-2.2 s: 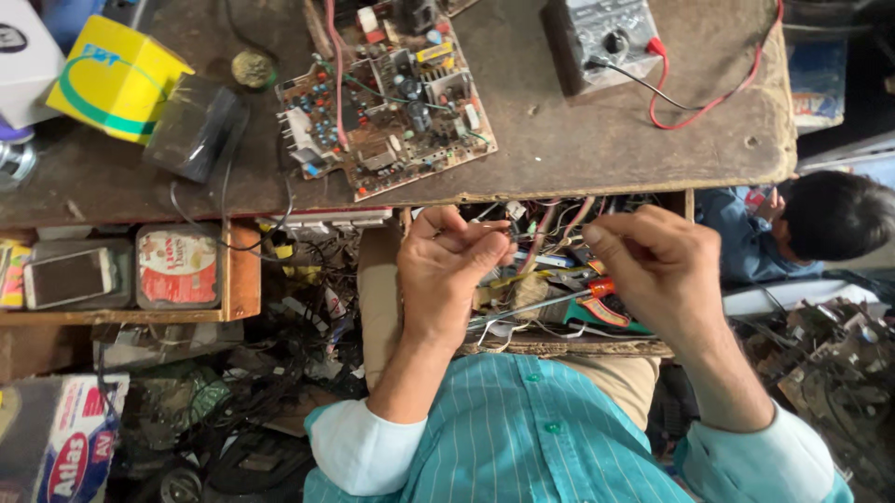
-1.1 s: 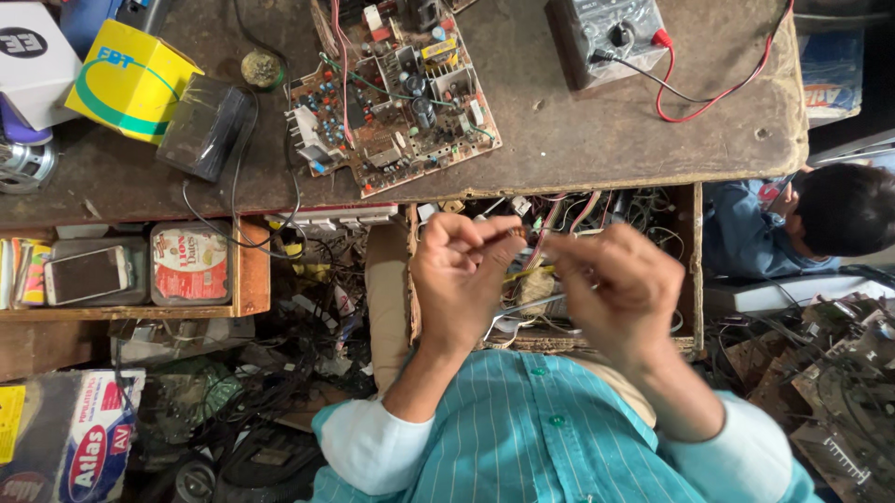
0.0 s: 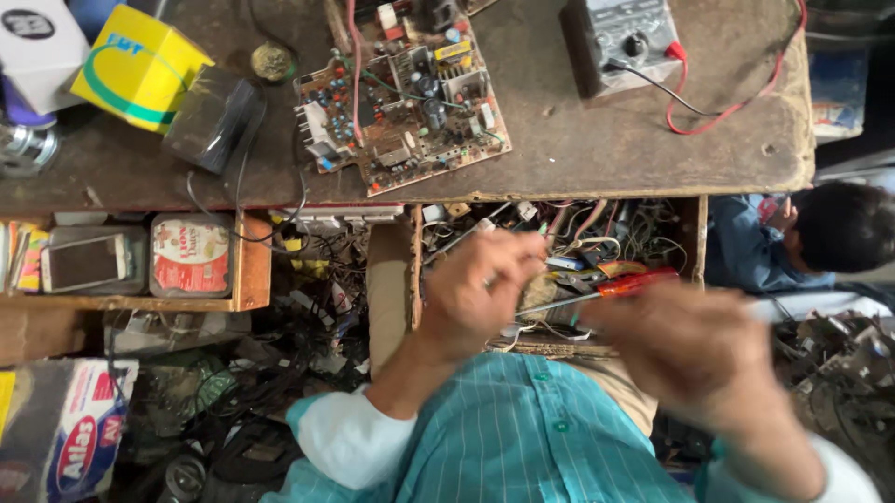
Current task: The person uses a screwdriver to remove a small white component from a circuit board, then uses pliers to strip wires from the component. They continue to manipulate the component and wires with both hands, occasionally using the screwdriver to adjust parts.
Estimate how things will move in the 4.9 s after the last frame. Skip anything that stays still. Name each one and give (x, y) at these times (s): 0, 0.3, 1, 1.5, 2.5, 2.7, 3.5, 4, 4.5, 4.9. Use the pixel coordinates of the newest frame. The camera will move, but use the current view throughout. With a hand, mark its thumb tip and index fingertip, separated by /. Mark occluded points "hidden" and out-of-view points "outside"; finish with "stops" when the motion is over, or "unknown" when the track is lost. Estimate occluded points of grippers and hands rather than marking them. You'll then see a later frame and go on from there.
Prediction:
small copper-wound coil component: (541, 257) (569, 261) (529, 239) (543, 251) (575, 249) (570, 259) (577, 250) (568, 235) (571, 250) (589, 296)
thin copper wire: hidden hidden (543, 247) (558, 246) hidden hidden hidden (582, 252) hidden hidden
left hand: (538, 259)/(513, 259) (564, 278)/(524, 278) (526, 252)/(504, 247) (518, 257)/(481, 246) (547, 268)/(523, 244) (521, 266)/(516, 237) (540, 250)/(551, 240) (574, 243)/(566, 220) (564, 259)/(558, 237) (566, 305)/(589, 289)
right hand: (621, 320)/(593, 308) (623, 224)/(625, 187) (559, 263)/(558, 241) (566, 254)/(571, 240) (596, 272)/(592, 233) (618, 286)/(624, 266) (633, 286)/(634, 256) (586, 267)/(593, 257) (579, 281)/(571, 265) (632, 209)/(631, 195)

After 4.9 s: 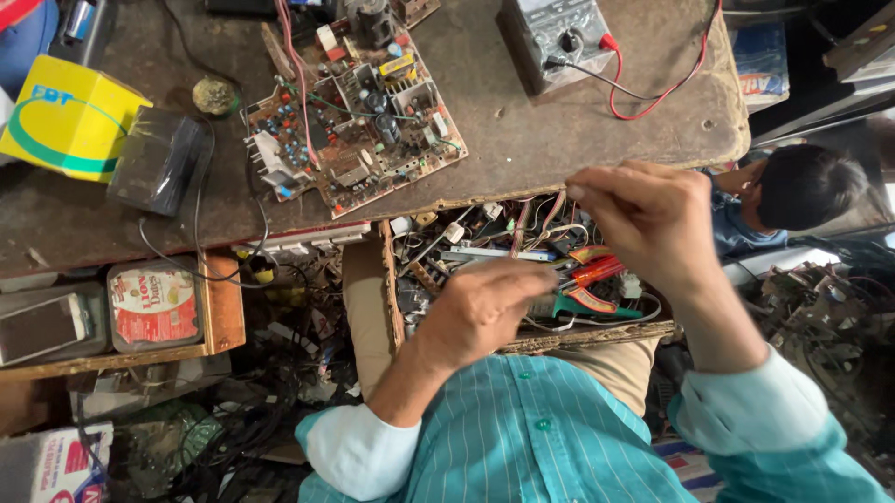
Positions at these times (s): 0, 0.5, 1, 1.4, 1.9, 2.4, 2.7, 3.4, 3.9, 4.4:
small copper-wound coil component: (557, 284) (503, 246) (512, 264) (498, 262) (486, 252) (366, 221) (421, 211) (529, 259) (521, 270) (526, 295)
thin copper wire: hidden hidden (520, 240) (534, 238) (547, 236) (558, 234) (629, 252) (538, 251) hidden hidden
left hand: (537, 295)/(556, 277) (506, 257)/(499, 235) (501, 276)/(510, 256) (499, 272)/(497, 252) (481, 252)/(486, 237) (376, 232)/(358, 211) (424, 223)/(410, 200) (520, 274)/(523, 252) (523, 282)/(521, 263) (524, 301)/(526, 281)
right hand: (587, 195)/(585, 182) (541, 305)/(559, 203) (534, 241)/(534, 224) (543, 233)/(533, 221) (587, 268)/(573, 262) (729, 248)/(719, 251) (789, 285)/(789, 291) (549, 268)/(549, 247) (582, 251)/(564, 237) (583, 230)/(569, 218)

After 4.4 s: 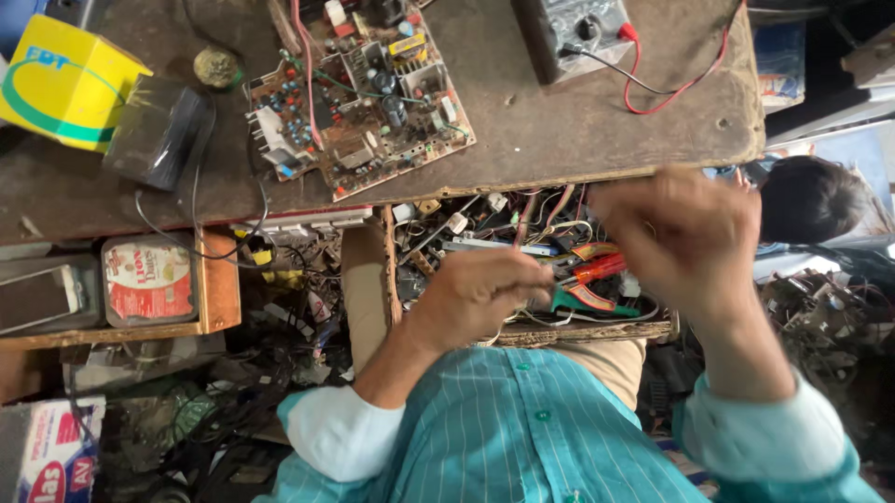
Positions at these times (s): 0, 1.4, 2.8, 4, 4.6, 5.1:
small copper-wound coil component: (548, 285) (553, 198) (506, 232) (515, 173) (521, 181) (523, 174)
thin copper wire: hidden hidden hidden (526, 219) (562, 172) (545, 190)
left hand: (545, 291)/(550, 271) (553, 211)/(552, 194) (500, 246)/(502, 223) (517, 191)/(511, 171) (520, 194)/(516, 176) (524, 186)/(519, 168)
right hand: (615, 224)/(602, 210) (606, 199)/(597, 184) (515, 260)/(525, 174) (555, 260)/(529, 248) (564, 262)/(598, 127) (541, 203)/(545, 182)

